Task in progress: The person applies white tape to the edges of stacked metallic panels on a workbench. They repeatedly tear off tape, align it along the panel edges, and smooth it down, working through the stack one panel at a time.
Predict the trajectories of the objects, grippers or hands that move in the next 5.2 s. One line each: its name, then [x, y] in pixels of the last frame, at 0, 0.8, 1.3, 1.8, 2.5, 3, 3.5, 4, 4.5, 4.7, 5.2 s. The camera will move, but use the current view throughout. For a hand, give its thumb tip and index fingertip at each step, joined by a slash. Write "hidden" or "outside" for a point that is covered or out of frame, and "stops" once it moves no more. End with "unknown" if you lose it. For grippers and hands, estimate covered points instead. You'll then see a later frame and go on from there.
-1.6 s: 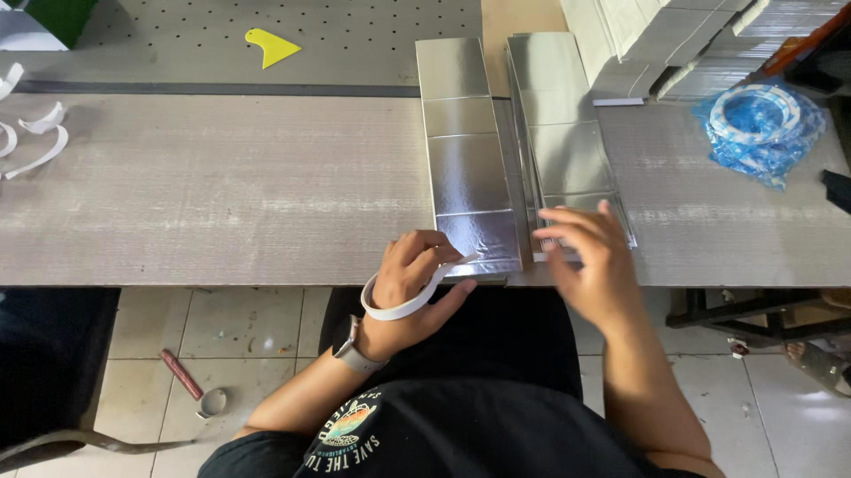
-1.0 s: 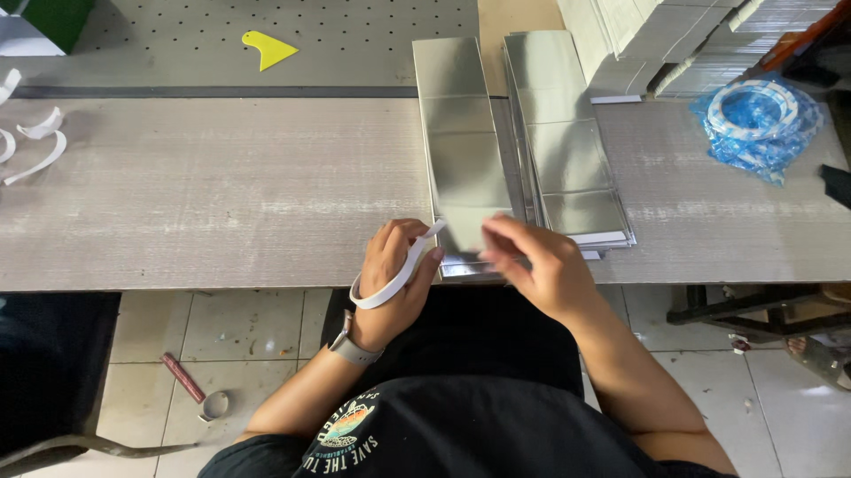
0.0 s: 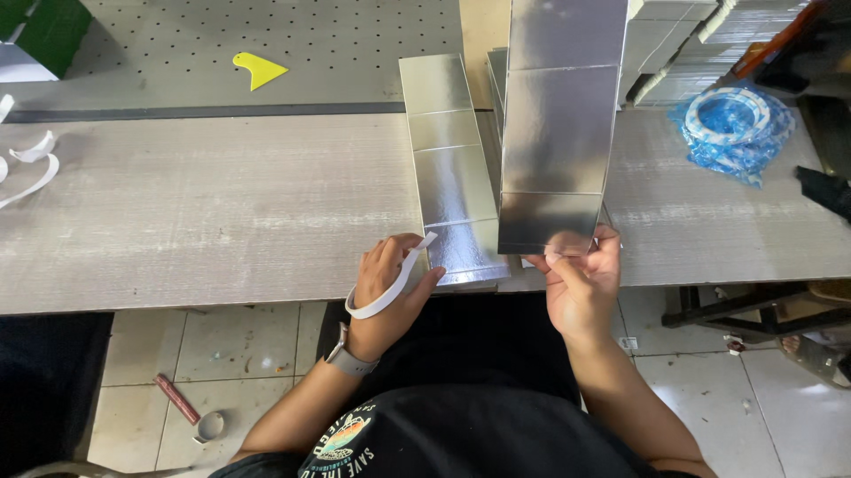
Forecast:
white tape roll: [383, 289] [377, 292] [398, 302] [384, 277] [382, 281] [383, 282] [383, 285] [379, 281] [376, 308] [336, 330] [375, 301]
creased silver panel: [561, 100] [450, 161] stops
left hand: [441, 270]/[419, 247] [430, 279]/[421, 252] [470, 291]/[463, 268] [444, 258]/[434, 254] [439, 260]/[436, 260] [438, 261]/[435, 261] [440, 264]/[435, 266] [434, 265]/[430, 266] [433, 269]/[417, 281] [395, 279]/[387, 286] [446, 286]/[425, 259]
right hand: [547, 256]/[587, 234] [490, 261]/[488, 221] [472, 269]/[480, 270] [499, 242]/[515, 260] [490, 247]/[508, 260] [489, 251]/[510, 263] [488, 251]/[500, 212] [441, 264]/[418, 215] [437, 265]/[409, 215] [439, 262]/[411, 213] [492, 236]/[520, 183]

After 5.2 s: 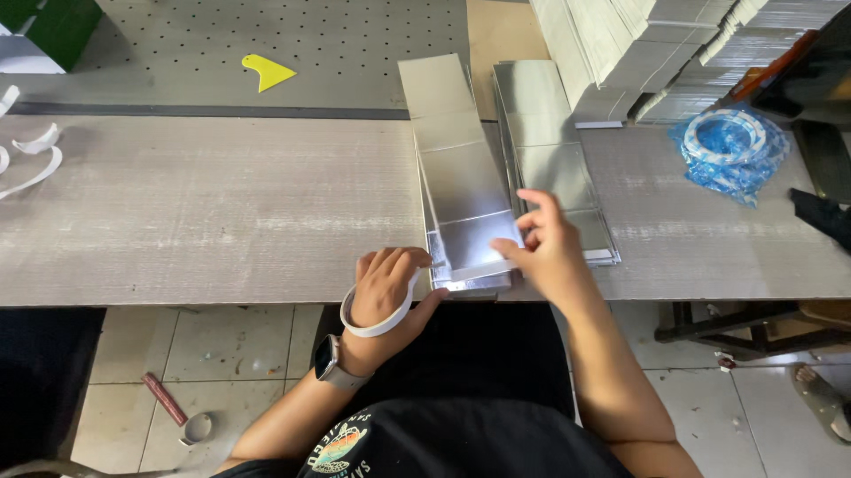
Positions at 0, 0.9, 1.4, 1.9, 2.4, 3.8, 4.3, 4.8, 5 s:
white tape roll: [378, 305] [388, 316] [390, 289] [401, 309] [388, 294] [381, 298] stops
creased silver panel: [457, 170] [546, 166] stops
left hand: [449, 293]/[429, 266] [467, 303]/[449, 287] [464, 299]/[446, 259] [482, 323]/[476, 289] [458, 292]/[446, 265] [441, 284]/[438, 283] [444, 284]/[438, 284] [442, 284]/[435, 285] [440, 291]/[437, 285]
right hand: [495, 245]/[524, 194] [521, 260]/[518, 261] [502, 292]/[502, 304] [487, 292]/[493, 292] [506, 270]/[512, 282] [493, 273]/[510, 282] [489, 273]/[519, 261] [499, 273]/[520, 249] [471, 272]/[468, 234]

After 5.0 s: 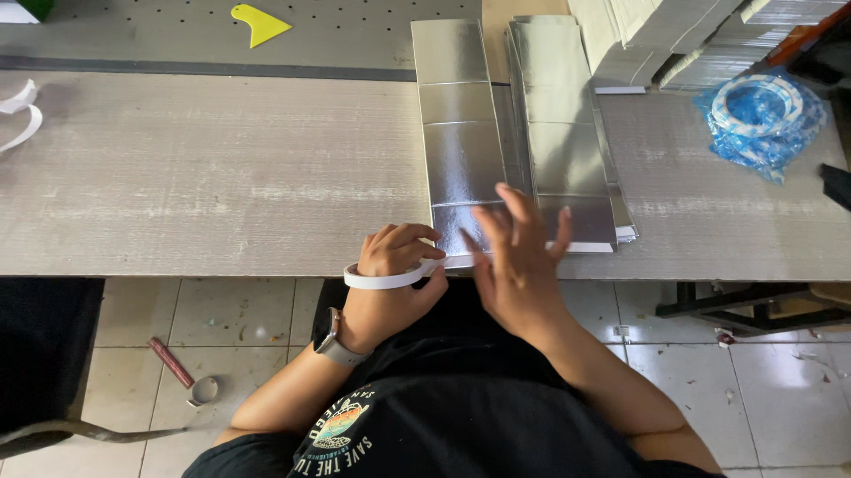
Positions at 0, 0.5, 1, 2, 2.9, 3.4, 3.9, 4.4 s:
white tape roll: [383, 275] [374, 272] [361, 307] [368, 294] [403, 281] [382, 275] stops
creased silver panel: [461, 143] [461, 143] [461, 143] [548, 116] [570, 128] stops
left hand: [445, 267]/[442, 261] [434, 255]/[422, 259] [414, 273]/[407, 280] [430, 263]/[417, 256] [472, 286]/[457, 224] [447, 256]/[442, 257] stops
right hand: [478, 249]/[476, 207] [439, 253]/[415, 208] [444, 252]/[414, 207] [579, 189]/[581, 196] [510, 266]/[514, 270] [506, 248]/[526, 266] stops

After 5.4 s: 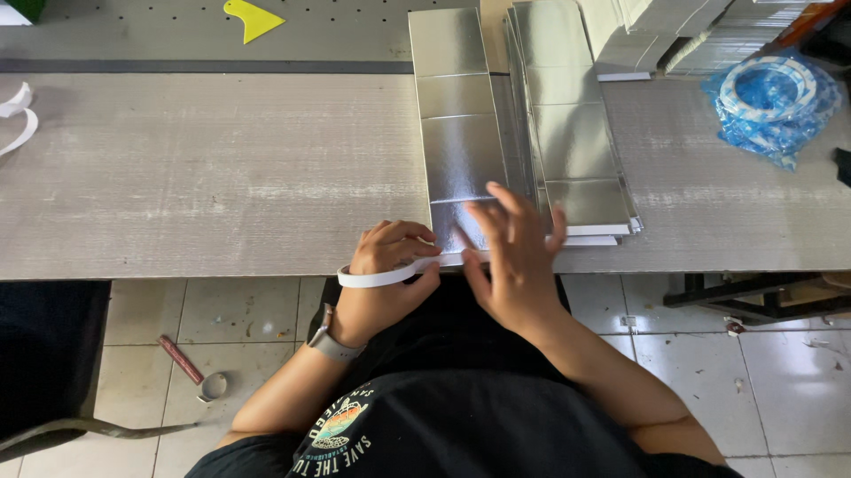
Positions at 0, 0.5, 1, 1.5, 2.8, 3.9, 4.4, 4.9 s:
white tape roll: [376, 274] [365, 275] [365, 296] [310, 302] [358, 301] [391, 297] [371, 289] [399, 282]
creased silver panel: [460, 137] [460, 137] [460, 137] [460, 137] [460, 125] [567, 119] stops
left hand: [441, 264]/[438, 256] [425, 250]/[417, 263] [424, 268]/[415, 271] [372, 267]/[353, 257] [403, 273]/[413, 267] [458, 287]/[464, 274] [438, 268]/[433, 252] [466, 286]/[459, 254]
right hand: [467, 248]/[470, 205] [439, 252]/[408, 210] [440, 252]/[406, 209] [451, 243]/[436, 196] [489, 235]/[476, 209] [477, 272]/[483, 269] [468, 265]/[480, 242] [493, 256]/[499, 262]

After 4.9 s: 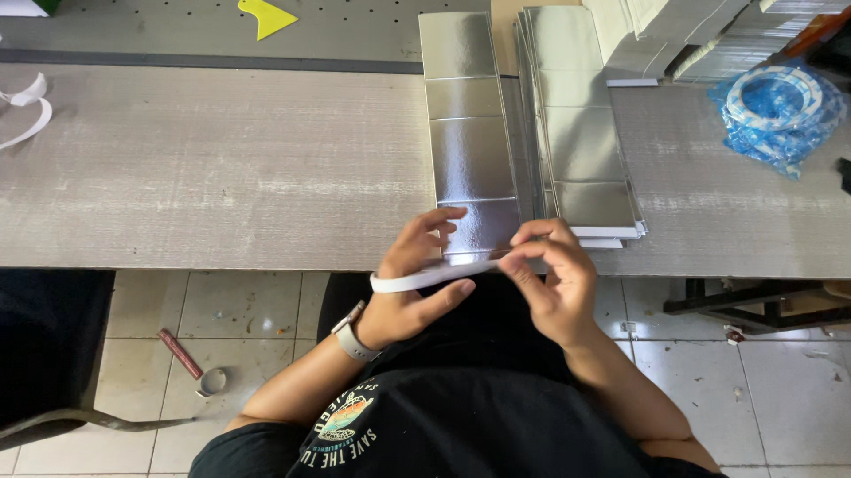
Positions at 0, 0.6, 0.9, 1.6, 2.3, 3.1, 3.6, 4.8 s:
white tape roll: [410, 278] [386, 267] [385, 265] [386, 269] [386, 271] [371, 286] [350, 300] [374, 286]
creased silver panel: [468, 138] [468, 138] [468, 138] [468, 138] [468, 138] [468, 138] [468, 138] [577, 129]
left hand: [477, 282]/[471, 251] [450, 255]/[444, 254] [450, 255]/[445, 254] [448, 258]/[445, 256] [446, 258]/[444, 256] [437, 260]/[422, 268] [404, 279]/[399, 281] [440, 273]/[433, 260]
right hand: [503, 255]/[508, 261] [512, 245]/[533, 262] [509, 247]/[532, 263] [519, 247]/[560, 261] [479, 254]/[495, 214] [451, 253]/[427, 207] [452, 253]/[435, 204] [601, 238]/[579, 225]

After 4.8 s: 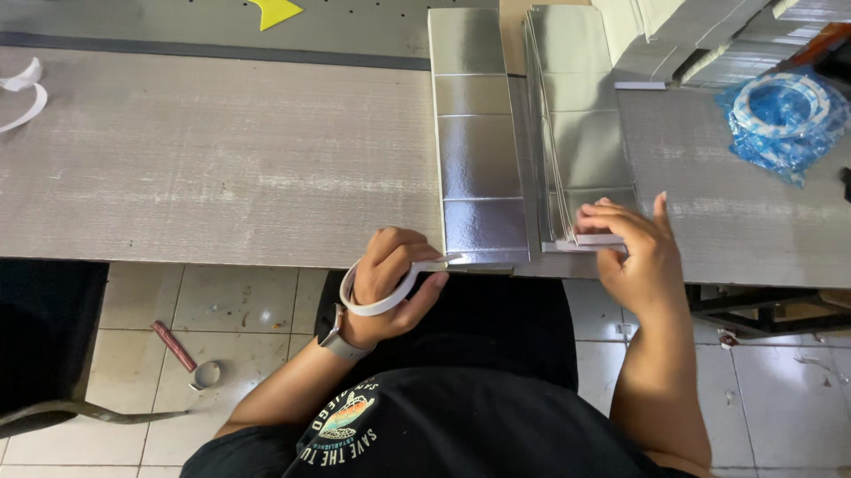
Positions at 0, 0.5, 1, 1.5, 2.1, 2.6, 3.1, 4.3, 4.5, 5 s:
white tape roll: [376, 285] [411, 284] [389, 265] [389, 265] [388, 266] [389, 268] [389, 267] [371, 297] [392, 301] [399, 291]
creased silver panel: [476, 137] [476, 137] [476, 137] [476, 137] [476, 137] [476, 137] [476, 137] [476, 137] [479, 132] [588, 124]
left hand: [444, 274]/[436, 260] [481, 290]/[484, 257] [455, 254]/[449, 250] [453, 252]/[451, 250] [454, 252]/[450, 250] [455, 253]/[449, 252] [451, 255]/[447, 255] [437, 274]/[427, 269] [464, 282]/[452, 274] [477, 277]/[458, 265]
right hand: [606, 240]/[583, 226] [499, 273]/[506, 275] [514, 244]/[527, 256] [511, 246]/[529, 259] [509, 249]/[530, 259] [538, 246]/[560, 245] [458, 254]/[450, 203] [464, 277]/[465, 223] [485, 249]/[477, 226] [615, 231]/[595, 219]

